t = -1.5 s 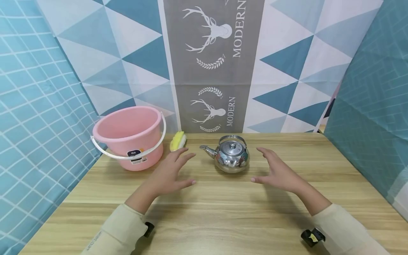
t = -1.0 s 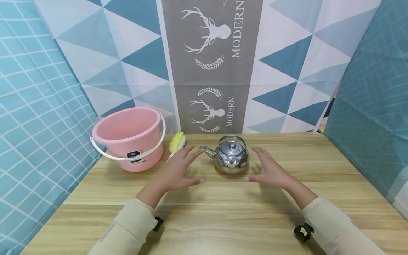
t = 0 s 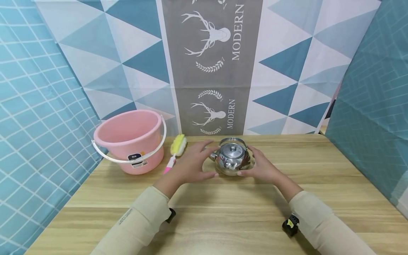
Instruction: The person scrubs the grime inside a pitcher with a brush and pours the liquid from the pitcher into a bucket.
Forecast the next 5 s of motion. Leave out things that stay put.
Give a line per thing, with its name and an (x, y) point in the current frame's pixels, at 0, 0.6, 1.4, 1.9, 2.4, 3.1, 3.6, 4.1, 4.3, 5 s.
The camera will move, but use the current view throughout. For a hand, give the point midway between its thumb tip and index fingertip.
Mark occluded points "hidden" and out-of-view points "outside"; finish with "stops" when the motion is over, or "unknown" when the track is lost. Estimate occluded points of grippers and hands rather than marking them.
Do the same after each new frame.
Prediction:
round steel teapot lid with knob: (233, 151) (233, 151) (233, 151) (233, 151) (233, 151) (234, 151) (234, 147) (234, 142) (231, 142) (224, 147)
left hand: (216, 162) (221, 160) (231, 156) (234, 153) (232, 150) (232, 149) (231, 145) (230, 141) (228, 142) (222, 146)
right hand: (241, 159) (233, 159) stops

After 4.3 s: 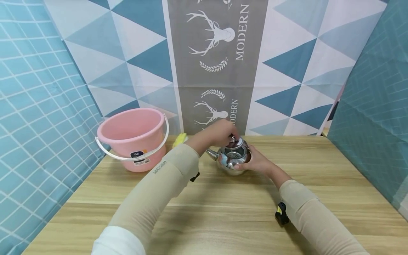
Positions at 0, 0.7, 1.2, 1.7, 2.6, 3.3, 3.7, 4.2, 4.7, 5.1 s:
round steel teapot lid with knob: (234, 142) (227, 146) (222, 157) (213, 165) (196, 176) (191, 181) (189, 182) stops
left hand: (231, 141) (225, 145) (217, 158) (206, 166) (190, 175) (186, 178) (184, 180) (183, 182) (187, 179) (199, 175)

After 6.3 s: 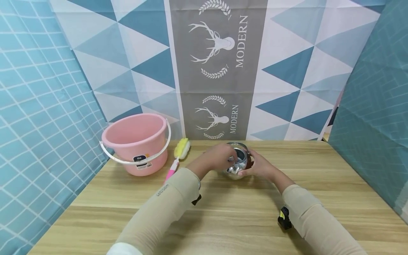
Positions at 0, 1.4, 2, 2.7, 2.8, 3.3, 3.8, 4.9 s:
perforated steel tea strainer cup: (238, 154) (240, 155) (240, 154) (240, 148) (239, 148) (236, 150) (230, 153) (210, 185)
left hand: (231, 163) (232, 165) (231, 163) (233, 158) (233, 158) (227, 160) (220, 164) (198, 196)

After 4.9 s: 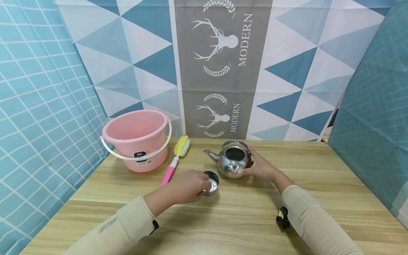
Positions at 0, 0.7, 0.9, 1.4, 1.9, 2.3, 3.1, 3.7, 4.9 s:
perforated steel tea strainer cup: (210, 183) (204, 191) stops
yellow sponge brush with pink handle: (173, 165) (173, 165) (173, 165) (173, 165) (173, 165) (173, 165) (173, 165) (175, 163) (181, 151)
left hand: (198, 194) (192, 201) (191, 200) (188, 195) (178, 183) (169, 175) (166, 175) (169, 171) (174, 154)

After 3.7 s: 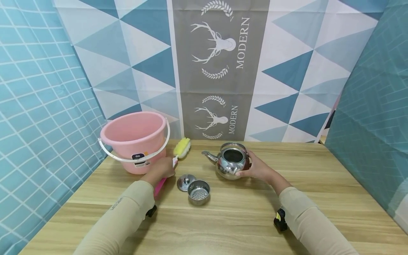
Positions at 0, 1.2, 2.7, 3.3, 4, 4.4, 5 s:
yellow sponge brush with pink handle: (173, 164) (179, 152) (200, 135) (211, 137) (219, 138) (221, 144) (219, 146)
left hand: (167, 172) (172, 156) (192, 140) (205, 138) (216, 144) (219, 152) (218, 154)

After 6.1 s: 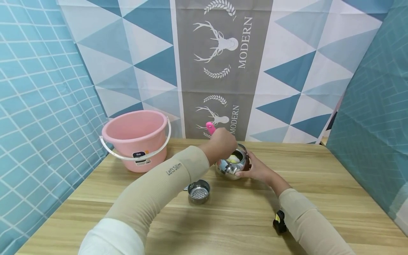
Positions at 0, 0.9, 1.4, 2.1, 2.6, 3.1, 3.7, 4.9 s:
left hand: (222, 152) (219, 146) (223, 150) (218, 151) (216, 145) (219, 148) (221, 153) (216, 143)

